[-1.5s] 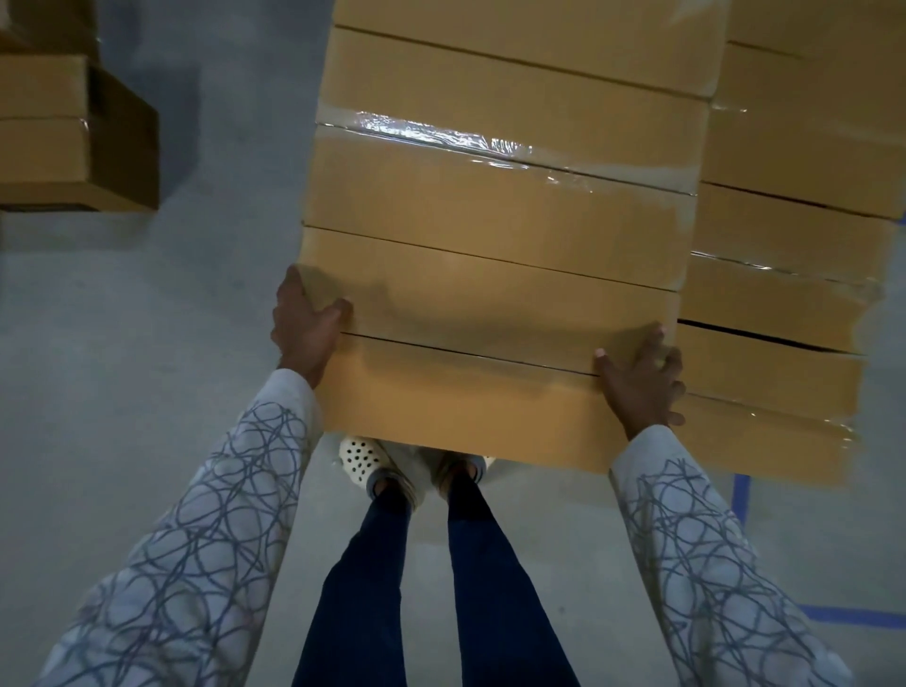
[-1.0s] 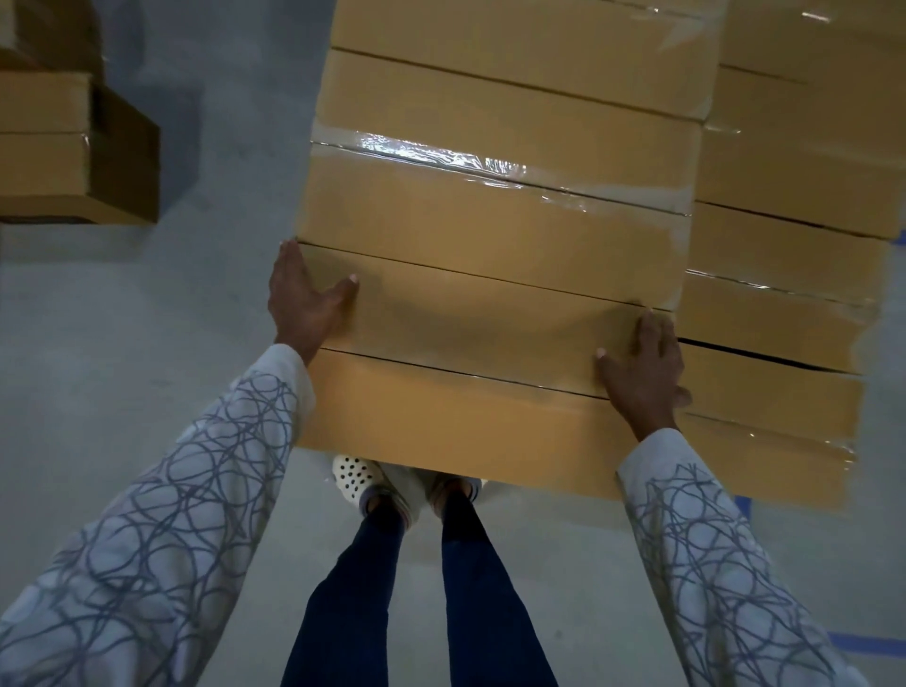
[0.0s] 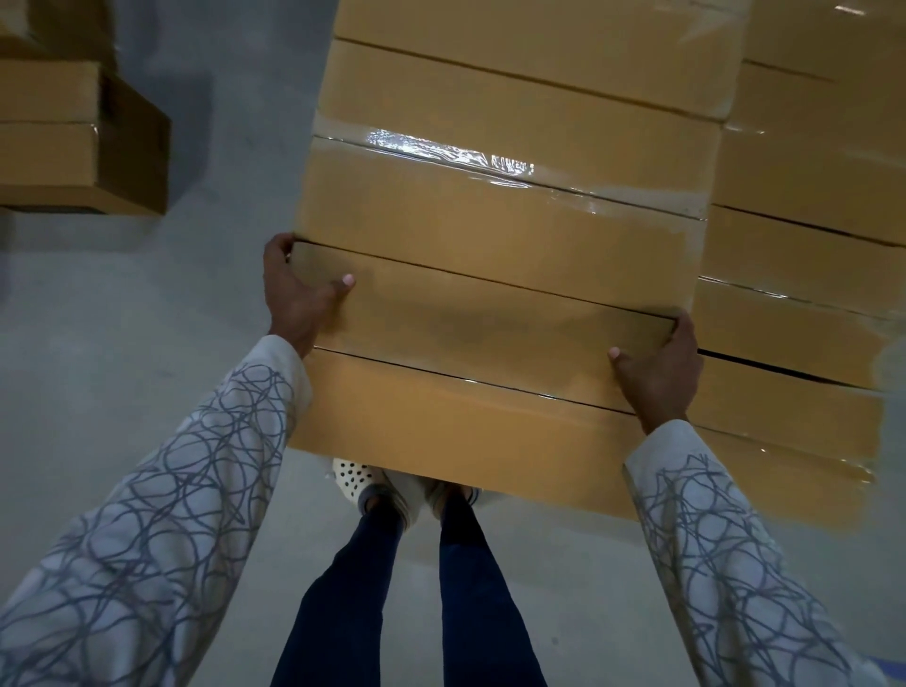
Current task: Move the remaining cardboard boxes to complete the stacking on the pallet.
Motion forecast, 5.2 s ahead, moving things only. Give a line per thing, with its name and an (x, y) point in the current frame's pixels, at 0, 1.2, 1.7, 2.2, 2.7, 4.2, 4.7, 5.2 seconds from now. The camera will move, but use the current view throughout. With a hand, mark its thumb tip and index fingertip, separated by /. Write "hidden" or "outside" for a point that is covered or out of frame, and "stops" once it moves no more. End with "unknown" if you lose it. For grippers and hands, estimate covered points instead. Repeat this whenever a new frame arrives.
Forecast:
taped brown cardboard box with small white sticker: (74, 139) (74, 139) (74, 139) (74, 139) (74, 139) (74, 139) (74, 139) (63, 162)
left hand: (354, 278)/(300, 240) outside outside outside outside outside outside outside
right hand: (613, 349)/(676, 319) outside unknown

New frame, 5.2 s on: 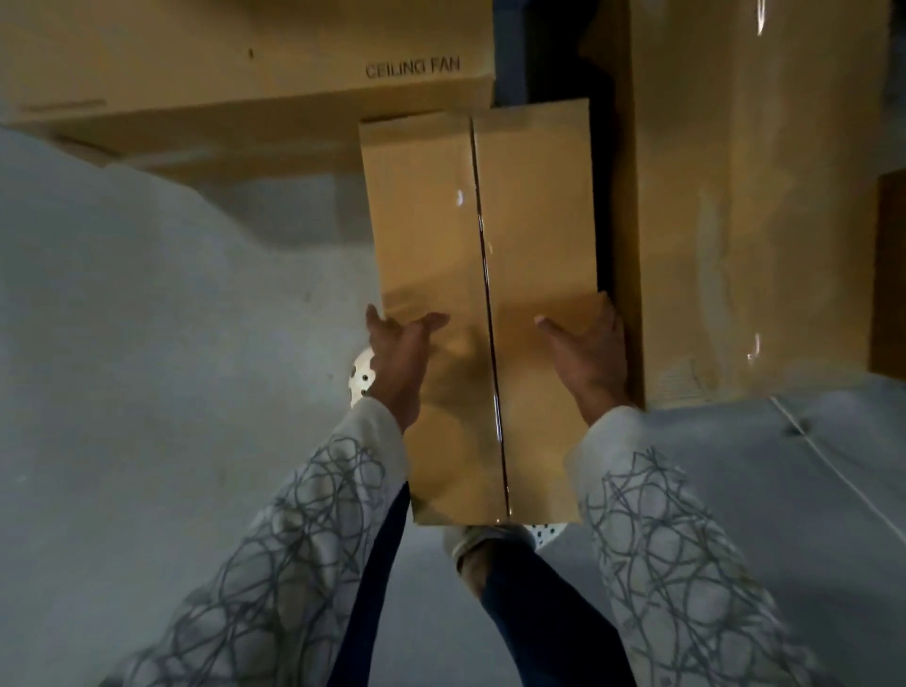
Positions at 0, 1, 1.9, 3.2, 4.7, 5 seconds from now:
taped brown cardboard box with small white sticker: (488, 312) hidden hidden outside outside outside

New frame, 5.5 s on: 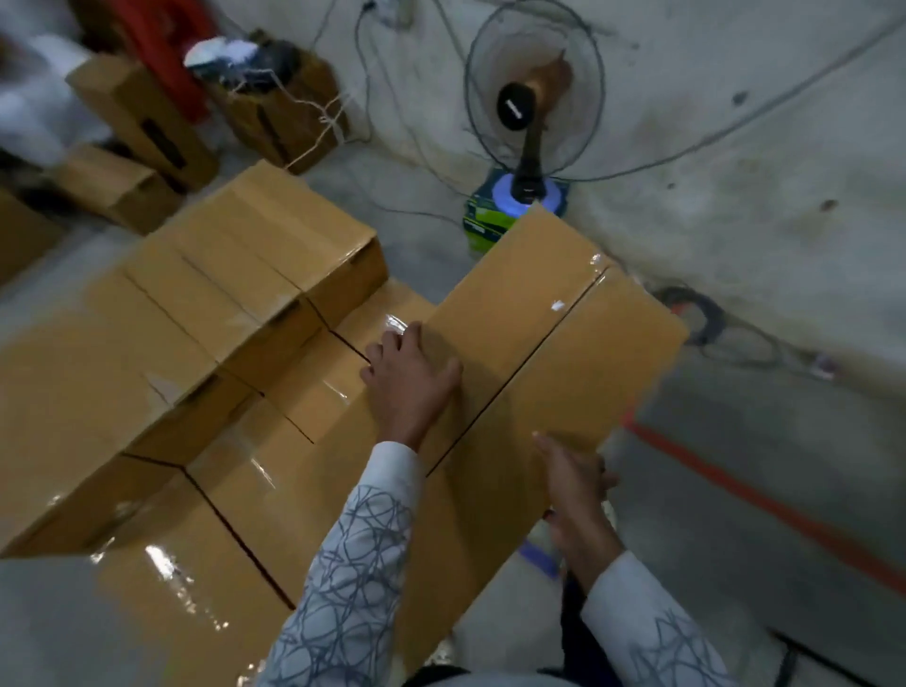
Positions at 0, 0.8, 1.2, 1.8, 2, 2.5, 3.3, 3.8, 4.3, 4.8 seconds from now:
taped brown cardboard box with small white sticker: (467, 432) (495, 325) (443, 332) (442, 334) (435, 329) (428, 329) (425, 327) stops
left hand: (457, 357)/(418, 324) (442, 308)/(415, 322) (410, 340)/(391, 332) (404, 342)/(380, 337) (393, 333)/(369, 334) (387, 332)/(362, 339) (393, 329)/(360, 335) (394, 330)/(374, 343) (393, 332)/(369, 348) (399, 327)/(369, 347)
right hand: (527, 427)/(572, 454) (478, 245)/(510, 238) (431, 270)/(451, 264) (428, 282)/(442, 273) (420, 271)/(432, 268) (419, 282)/(429, 258) (416, 286)/(426, 254) (421, 280)/(427, 256) (419, 283)/(427, 260) (414, 287)/(421, 257)

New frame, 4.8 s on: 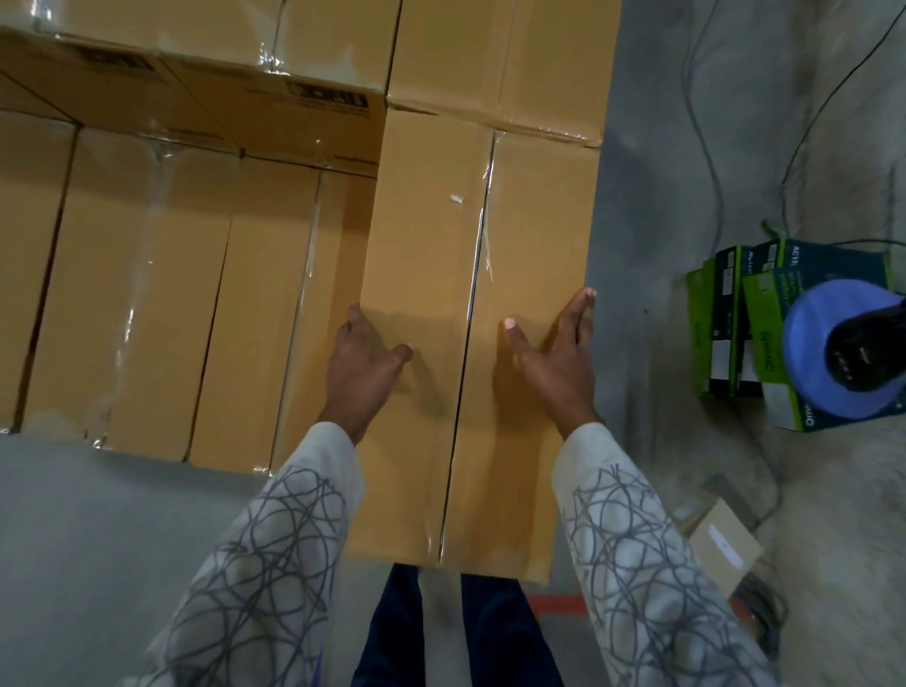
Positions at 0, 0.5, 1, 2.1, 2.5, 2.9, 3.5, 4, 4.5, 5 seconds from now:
left hand: (411, 341)/(353, 300) (313, 492)/(315, 480) (337, 532)/(356, 527) unknown
right hand: (509, 319)/(589, 285) (509, 455)/(565, 428) (509, 533)/(510, 528) outside unknown

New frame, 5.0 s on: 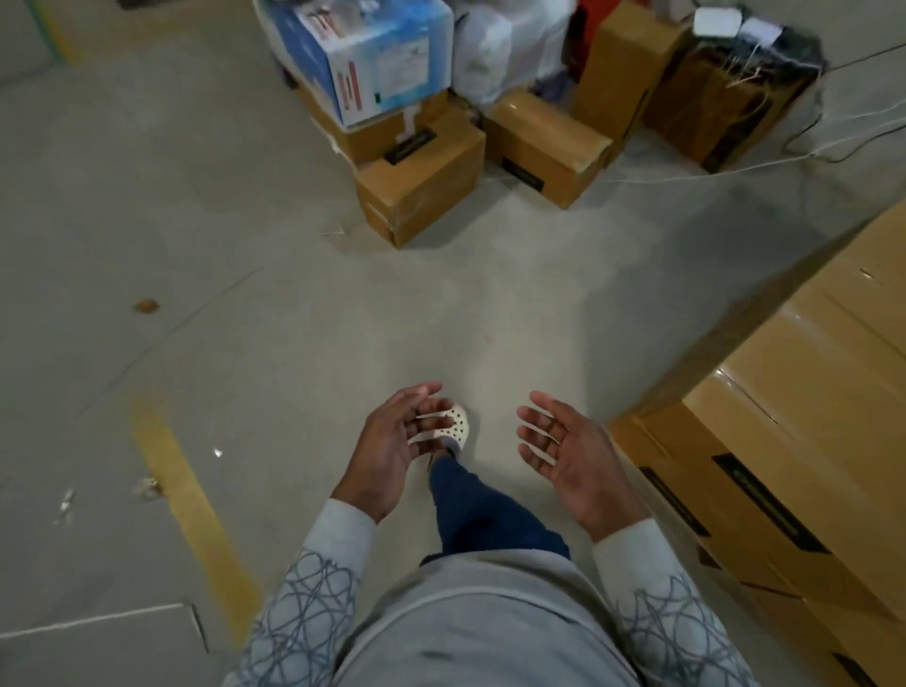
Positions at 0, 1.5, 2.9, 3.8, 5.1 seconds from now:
brown Crompton cardboard box: (420, 177) (420, 177) (464, 187) (528, 124) (775, 588)
left hand: (423, 394)/(443, 388) (383, 126)/(387, 126) (445, 152)/(436, 158) (535, 42)/(558, 25) (880, 675)/outside
right hand: (545, 402)/(526, 395) (412, 122)/(409, 125) (461, 160)/(479, 186) (499, 46)/(501, 127) (746, 577)/(670, 568)

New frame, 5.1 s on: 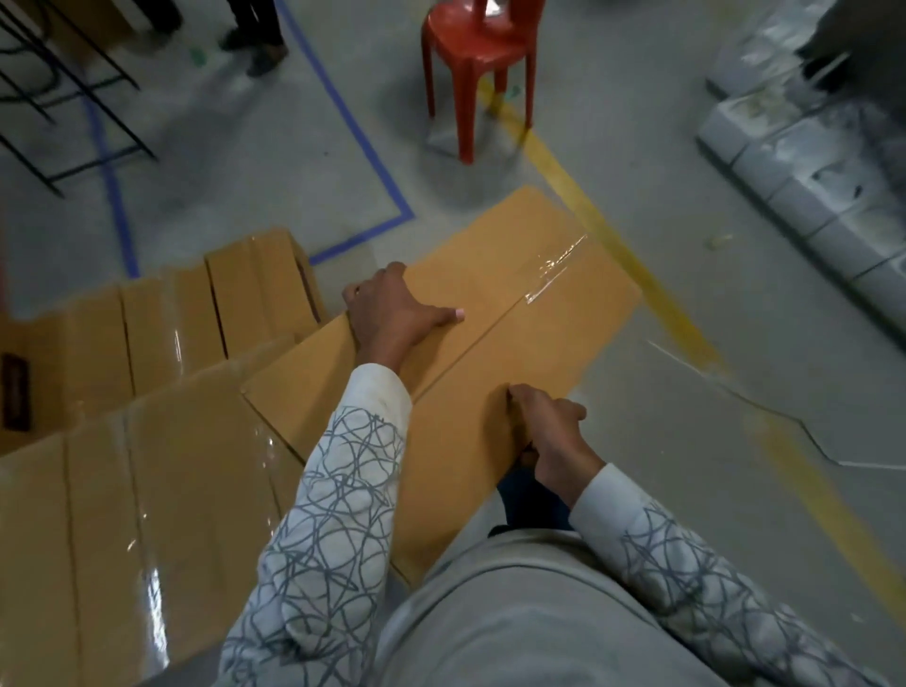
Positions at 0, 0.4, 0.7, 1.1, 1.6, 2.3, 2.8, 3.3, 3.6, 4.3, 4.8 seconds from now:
brown Crompton cardboard box: (446, 368) (364, 149) (298, 76) (244, 4) outside outside outside outside outside outside (1, 343)
left hand: (468, 307)/(412, 285) (373, 85)/(316, 81) (301, 17)/(253, 16) outside outside outside outside outside outside outside/(11, 266) (27, 302)/(55, 319)
right hand: (512, 384)/(552, 403) (413, 137)/(460, 167) (345, 74)/(386, 100) outside/(314, 30) outside outside/(3, 22) outside outside outside outside outside

